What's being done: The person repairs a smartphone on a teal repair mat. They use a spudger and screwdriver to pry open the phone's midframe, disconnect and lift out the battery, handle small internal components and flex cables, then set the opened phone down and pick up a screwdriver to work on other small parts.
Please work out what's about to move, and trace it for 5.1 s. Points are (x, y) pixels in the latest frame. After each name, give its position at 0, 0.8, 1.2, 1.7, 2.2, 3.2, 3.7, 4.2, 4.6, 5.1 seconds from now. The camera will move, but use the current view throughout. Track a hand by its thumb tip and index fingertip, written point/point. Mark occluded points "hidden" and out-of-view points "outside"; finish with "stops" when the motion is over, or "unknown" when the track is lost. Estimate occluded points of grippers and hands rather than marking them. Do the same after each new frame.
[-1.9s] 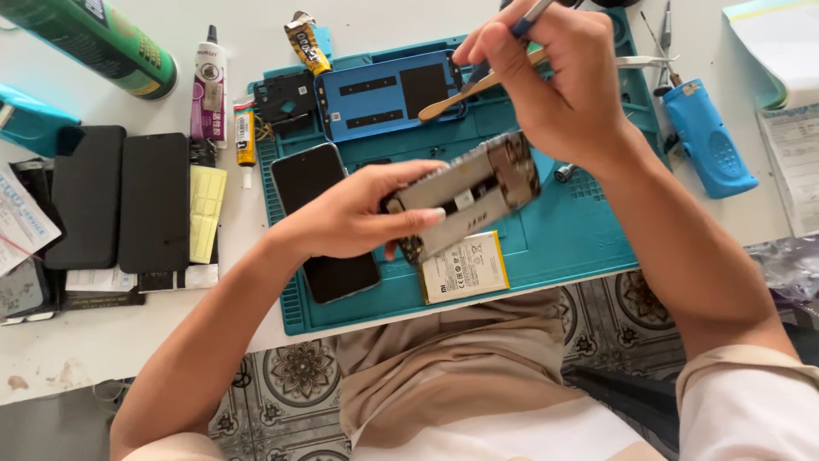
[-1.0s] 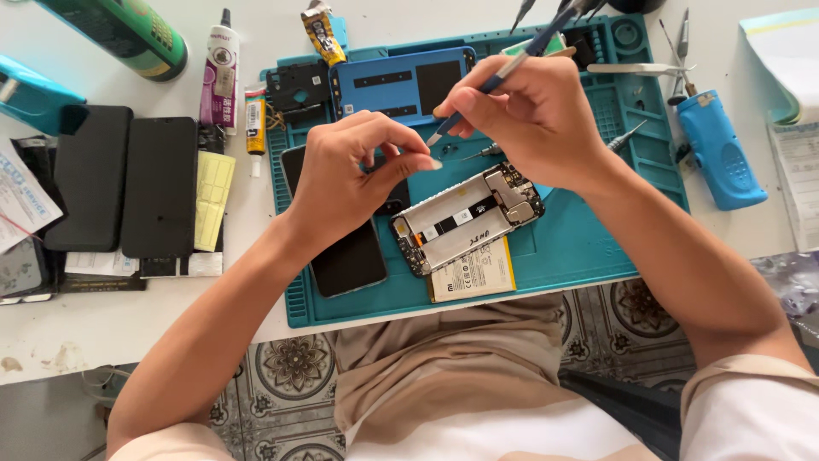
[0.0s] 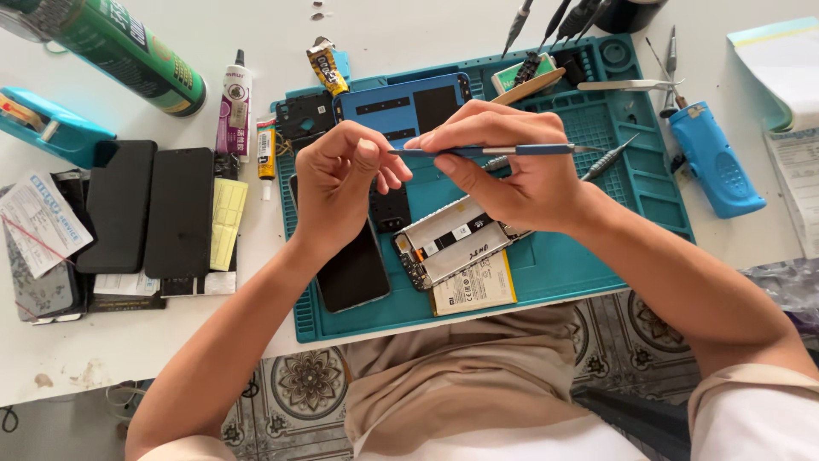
blue-handled metal spudger: (496, 151) (501, 152) (496, 140) (494, 139) (501, 137) stops
right hand: (441, 158)/(431, 145) (447, 156)/(438, 144) (443, 150)/(435, 130) (435, 150)/(424, 134) (445, 150)/(433, 128) stops

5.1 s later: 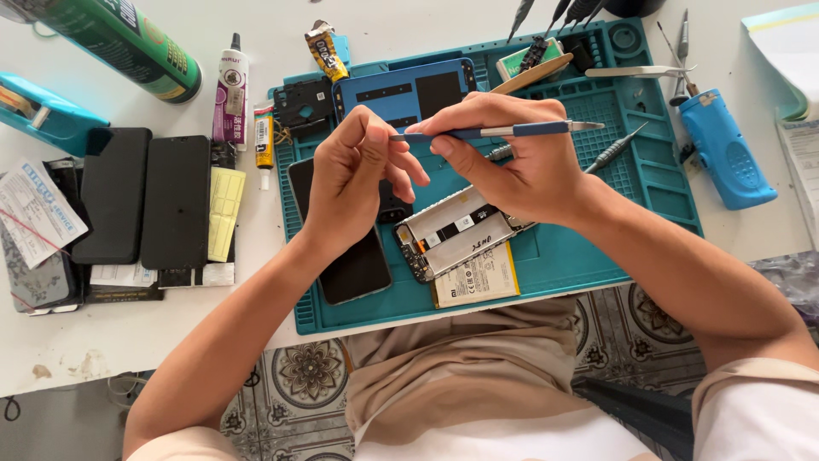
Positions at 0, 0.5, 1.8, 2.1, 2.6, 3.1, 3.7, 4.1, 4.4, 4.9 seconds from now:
blue-handled metal spudger: (496, 131) (495, 129) (507, 116) (506, 116) (505, 115) (503, 68) (572, 81) (576, 83) (555, 102) (545, 108)
gray precision screwdriver: (500, 152) (500, 152) (500, 152) (500, 152) (500, 152) (500, 152) (493, 113) (475, 134) (469, 142) (468, 144)
left hand: (378, 132)/(395, 152) (381, 133)/(393, 151) (383, 134)/(402, 147) (383, 135)/(402, 149) (384, 133)/(400, 147) (406, 141)/(403, 142) (411, 152)/(405, 152) (395, 153)/(394, 153) (386, 151)/(389, 153) (389, 147)/(390, 151)
right hand: (440, 145)/(428, 125) (437, 141)/(426, 123) (452, 133)/(450, 119) (448, 136)/(450, 119) (449, 134)/(448, 118) (503, 93)/(496, 99) (533, 109)/(526, 90) (505, 122)/(509, 102) (491, 134)/(496, 117) (489, 136)/(495, 119)

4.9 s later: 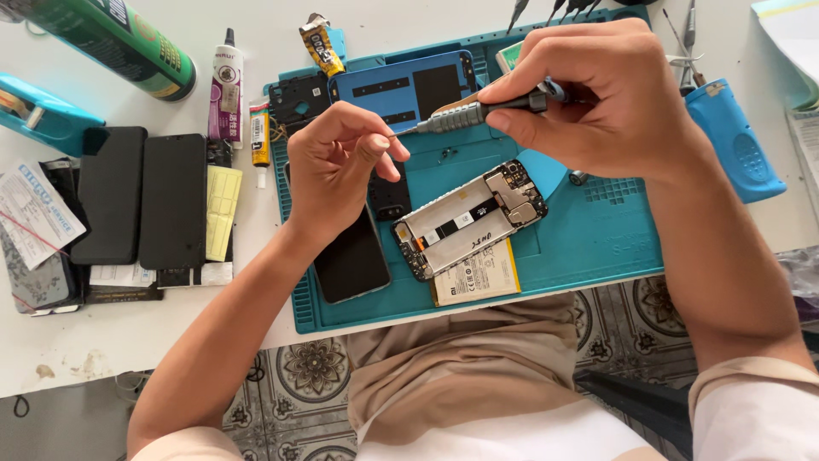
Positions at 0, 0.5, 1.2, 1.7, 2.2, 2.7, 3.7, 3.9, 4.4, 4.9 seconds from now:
blue-handled metal spudger: (553, 90) (526, 108) (467, 232) (574, 109) (577, 121) (584, 124) (555, 133) stops
gray precision screwdriver: (467, 115) (463, 127) (457, 213) (485, 120) (488, 121) (491, 123) (482, 128) stops
left hand: (386, 134)/(387, 138) (407, 153)/(404, 149) (394, 167)/(423, 162) (433, 170)/(427, 156) (428, 166)/(420, 159) (430, 163)/(417, 156) stops
right hand: (492, 121)/(498, 102) (463, 135)/(476, 111) (471, 226)/(448, 223) (495, 111)/(506, 91) (493, 123)/(504, 95) (495, 122)/(507, 97) (484, 126)/(497, 107) stops

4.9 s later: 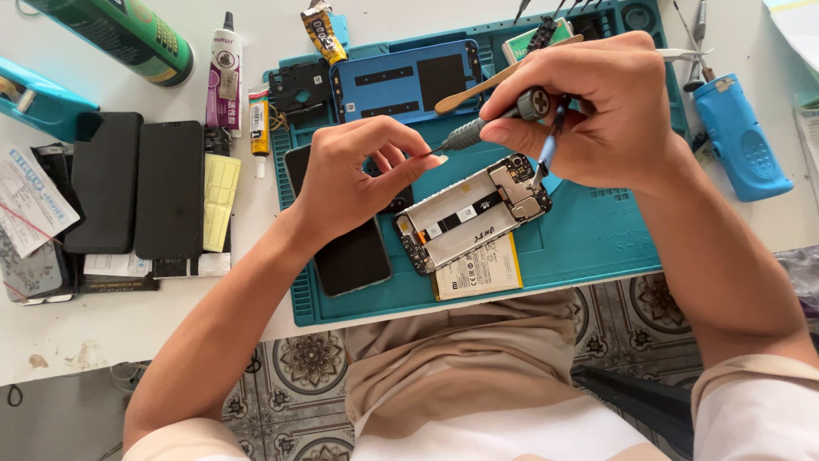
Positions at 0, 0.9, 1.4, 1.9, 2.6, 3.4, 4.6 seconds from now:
blue-handled metal spudger: (553, 136) (483, 271) (476, 267) (471, 269) (468, 292) (468, 294) (455, 301)
gray precision screwdriver: (482, 127) (461, 240) (459, 235) (455, 238) hidden hidden hidden
left hand: (434, 161)/(419, 155) (384, 148)/(425, 145) (397, 143)/(427, 151) (399, 146)/(426, 153) (402, 148)/(429, 158) (408, 144)/(431, 157) (411, 145)/(431, 158)
right hand: (486, 127)/(500, 108) (448, 271)/(452, 249) (445, 264)/(449, 245) (442, 268)/(443, 249) (444, 284)/(396, 258) (438, 276)/(394, 256) (436, 282)/(420, 260)

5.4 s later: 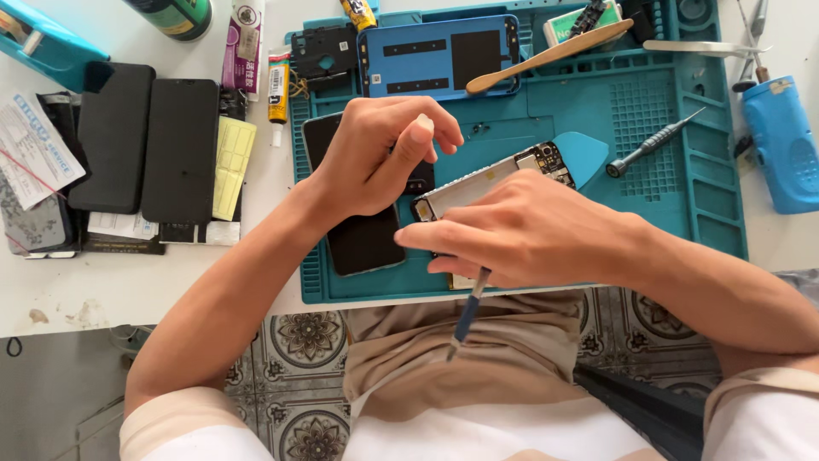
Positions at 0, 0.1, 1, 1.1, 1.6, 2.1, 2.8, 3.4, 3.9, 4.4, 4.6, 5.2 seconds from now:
opened phone chassis: (486, 193) (486, 193) (486, 193) (486, 193) (486, 193) (486, 193) (504, 201) (476, 93) (409, 68) (386, 58) (386, 56) (456, 112)
blue-handled metal spudger: (473, 300) (465, 295) (452, 311) (446, 310) (455, 313) (549, 62) (594, 53) outside (531, 112) (474, 262) (472, 256) (573, 24)
gray precision screwdriver: hidden hidden hidden hidden hidden (593, 29) (593, 41) (610, 86) stops
white phone battery with yellow edges: (468, 280) (468, 280) (468, 280) (468, 280) (468, 280) (468, 280) (468, 280) (468, 280) (468, 280) (481, 257) (484, 257) (495, 76)
left hand: (430, 127)/(448, 143) (429, 128)/(447, 144) (401, 134)/(439, 149) (405, 134)/(439, 150) (423, 134)/(441, 151) (468, 243)/(453, 171) (472, 253)/(476, 169) (444, 115)/(446, 93) (426, 83)/(406, 26) (414, 68)/(383, 27) (426, 80)/(384, 26) (446, 113)/(456, 75)
right hand: (445, 265)/(416, 240) (440, 265)/(434, 245) (434, 271)/(413, 257) (425, 278)/(419, 260) (439, 272)/(413, 258) (562, 69)/(576, 14) (582, 90)/(599, 6) (576, 34)/(622, 10) (537, 170)/(544, 126) (509, 275)/(495, 216) (500, 283)/(493, 226) (515, 65)/(519, 46)

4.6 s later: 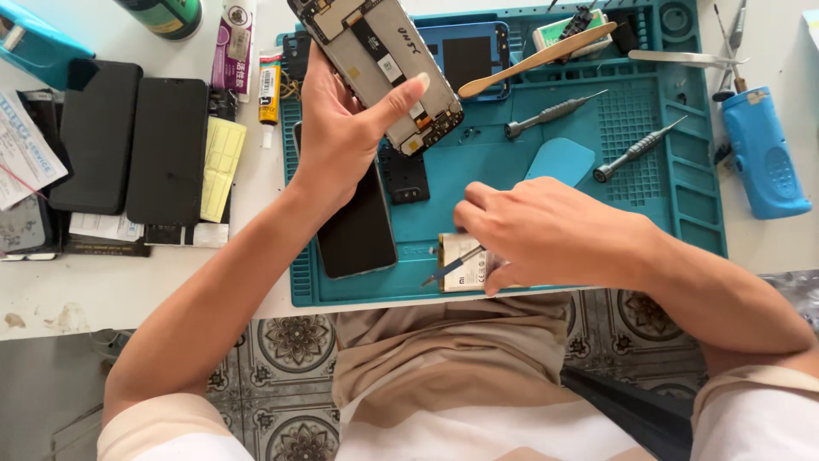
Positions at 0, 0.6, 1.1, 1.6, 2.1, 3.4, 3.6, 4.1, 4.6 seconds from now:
opened phone chassis: (377, 61) (447, 119) (441, 106) (436, 101) (433, 102) (429, 94) (430, 96) (436, 84) (449, 76)
blue-handled metal spudger: (461, 261) (560, 35) (504, 70) (495, 80) (494, 78) (470, 100) (471, 98) (462, 114) (491, 104)
white phone battery with yellow edges: (476, 261) (480, 84) (451, 127) (445, 125) (441, 125) (440, 121) (442, 121) (454, 112) (470, 104)
left hand: (416, 87)/(375, 33) (435, 120)/(445, 83) (397, 73)/(439, 81) (424, 93)/(435, 78) (450, 139)/(439, 62) (436, 124)/(433, 55) (439, 125)/(436, 56) (438, 127)/(439, 50) (431, 125)/(411, 25)
right hand: (489, 288)/(482, 232) (503, 74)/(507, 55) (463, 116)/(477, 74) (457, 122)/(473, 43) (451, 114)/(466, 44) (446, 128)/(449, 42) (448, 127)/(450, 46) (438, 185)/(449, 39) (476, 173)/(452, 30)

